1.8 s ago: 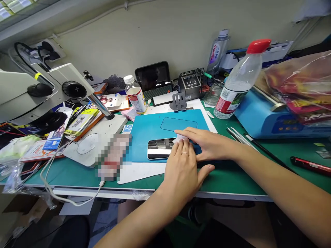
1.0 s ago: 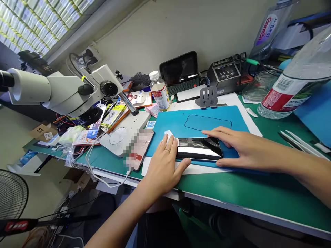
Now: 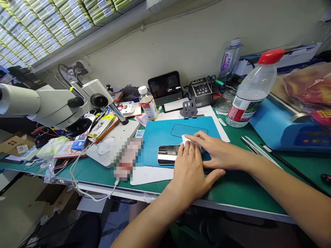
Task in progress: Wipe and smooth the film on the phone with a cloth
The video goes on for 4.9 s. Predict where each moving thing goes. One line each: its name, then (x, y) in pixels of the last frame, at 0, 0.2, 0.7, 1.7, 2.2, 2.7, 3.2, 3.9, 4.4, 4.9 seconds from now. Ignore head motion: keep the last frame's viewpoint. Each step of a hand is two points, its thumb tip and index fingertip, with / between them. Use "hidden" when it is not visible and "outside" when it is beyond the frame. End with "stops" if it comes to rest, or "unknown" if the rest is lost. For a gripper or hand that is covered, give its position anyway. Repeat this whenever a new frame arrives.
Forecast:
small white cleaning cloth: (186, 141) (187, 143) (169, 153) (158, 149) (183, 141) (157, 146) (185, 148) (166, 145) (160, 148) (186, 151)
left hand: (226, 170)/(198, 141) (223, 181)/(200, 148) (188, 193)/(178, 160) (177, 178)/(167, 154) (226, 174)/(196, 143) (177, 167)/(167, 149) (221, 188)/(197, 155) (195, 166)/(177, 146) (187, 170)/(172, 149) (223, 196)/(199, 158)
right hand: (196, 161)/(183, 137) (195, 170)/(182, 137) (195, 159)/(184, 133) (192, 162)/(182, 133) unknown

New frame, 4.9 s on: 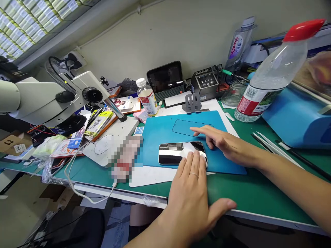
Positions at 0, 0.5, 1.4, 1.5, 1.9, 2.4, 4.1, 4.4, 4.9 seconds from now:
small white cleaning cloth: (190, 149) (192, 153) (190, 147) (189, 151) (188, 152) (178, 151) (154, 150) (163, 142) (166, 138)
left hand: (235, 202)/(204, 157) (245, 208)/(208, 159) (240, 193)/(204, 153) (239, 198)/(204, 156) (241, 201)/(205, 157) (216, 194)/(192, 157) (180, 175)/(165, 152) (195, 171)/(175, 147) (198, 168)/(178, 145)

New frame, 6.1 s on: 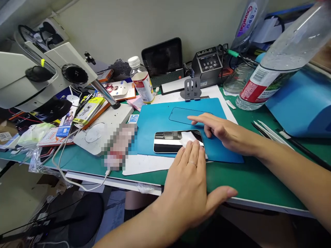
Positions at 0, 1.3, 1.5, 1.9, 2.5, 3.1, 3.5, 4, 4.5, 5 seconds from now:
small white cleaning cloth: (188, 138) (186, 141) (166, 128) (156, 134) (177, 129) (188, 127) (189, 127) (155, 129) (157, 120) (158, 119)
clear black-edged screen protector film: (188, 116) (188, 116) (188, 116) (188, 116) (188, 116) (188, 116) (188, 116) (188, 116) (193, 117) (201, 114)
left hand: (239, 186)/(205, 145) (232, 186)/(202, 145) (195, 161)/(178, 137) (176, 163)/(166, 140) (222, 160)/(189, 132) (232, 163)/(201, 134) (227, 158)/(202, 133) (172, 148)/(166, 133) (156, 118)/(162, 118) (198, 118)/(195, 121)
right hand: (219, 128)/(187, 119) (221, 126)/(187, 118) (222, 124)/(188, 117) (223, 126)/(187, 118) (225, 118)/(194, 104) (227, 115)/(194, 107) (228, 117)/(195, 107) (199, 126)/(201, 105) (202, 125)/(202, 104) (216, 107)/(208, 110)

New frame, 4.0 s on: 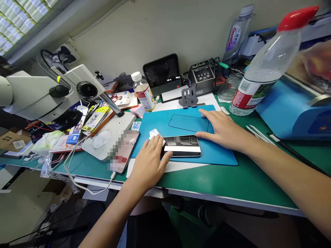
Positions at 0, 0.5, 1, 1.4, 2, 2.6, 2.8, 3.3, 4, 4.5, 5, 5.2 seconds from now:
small white cleaning cloth: (154, 134) (156, 126) stops
clear black-edged screen protector film: (189, 123) (188, 122) (194, 119) (195, 109) (175, 128) (179, 142) (178, 144) (176, 144) stops
left hand: (171, 151)/(165, 138) (155, 124)/(161, 124) (192, 123)/(190, 125) (200, 102)/(188, 102) (171, 145)/(170, 124) (174, 160)/(168, 128) (164, 159)/(161, 131) (163, 154)/(161, 132) stops
right hand: (195, 130)/(196, 110) (198, 129)/(197, 109) (207, 112)/(202, 116) (211, 116)/(201, 116) (200, 135)/(196, 105) (192, 151)/(180, 126) (192, 156)/(180, 127) (192, 158)/(180, 128) (195, 158)/(183, 129) stops

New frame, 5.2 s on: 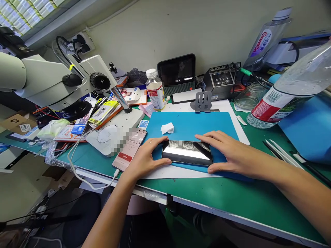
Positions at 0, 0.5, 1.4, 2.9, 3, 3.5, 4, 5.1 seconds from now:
small white cleaning cloth: (168, 128) (168, 128) (168, 128) (168, 128) (168, 128) (166, 126) (166, 150) (163, 150)
left hand: (170, 159)/(169, 137) (170, 160)/(169, 137) (170, 159)/(169, 136) (170, 159)/(170, 138) (170, 160)/(170, 137) (165, 128)/(167, 130) (162, 149)/(166, 152) (158, 148)/(164, 152)
right hand: (205, 169)/(192, 137) (205, 169)/(193, 135) (209, 163)/(196, 134) (207, 163)/(198, 142) (207, 163)/(198, 141) (209, 157)/(197, 135) (235, 142)/(197, 136) (230, 142)/(197, 136)

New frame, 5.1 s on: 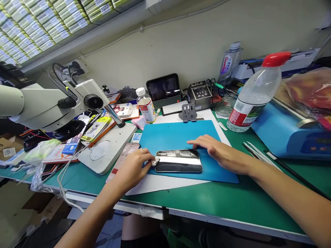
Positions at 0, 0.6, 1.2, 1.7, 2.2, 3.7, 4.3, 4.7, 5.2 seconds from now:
small white cleaning cloth: (155, 161) (176, 155) (168, 155) (161, 154) (164, 150) (164, 159) (163, 165) (165, 159) (165, 162)
left hand: (151, 160)/(157, 163) (171, 156)/(176, 158) (162, 154)/(168, 157) (156, 152)/(161, 154) (160, 151)/(163, 153) (158, 163)/(164, 163) (157, 174)/(164, 164) (160, 173)/(166, 161) (159, 175)/(166, 165)
right hand: (208, 147)/(185, 144) (207, 148)/(184, 145) (206, 146)/(186, 145) (206, 147)/(185, 145) (205, 146)/(185, 144) (193, 172)/(181, 145) stops

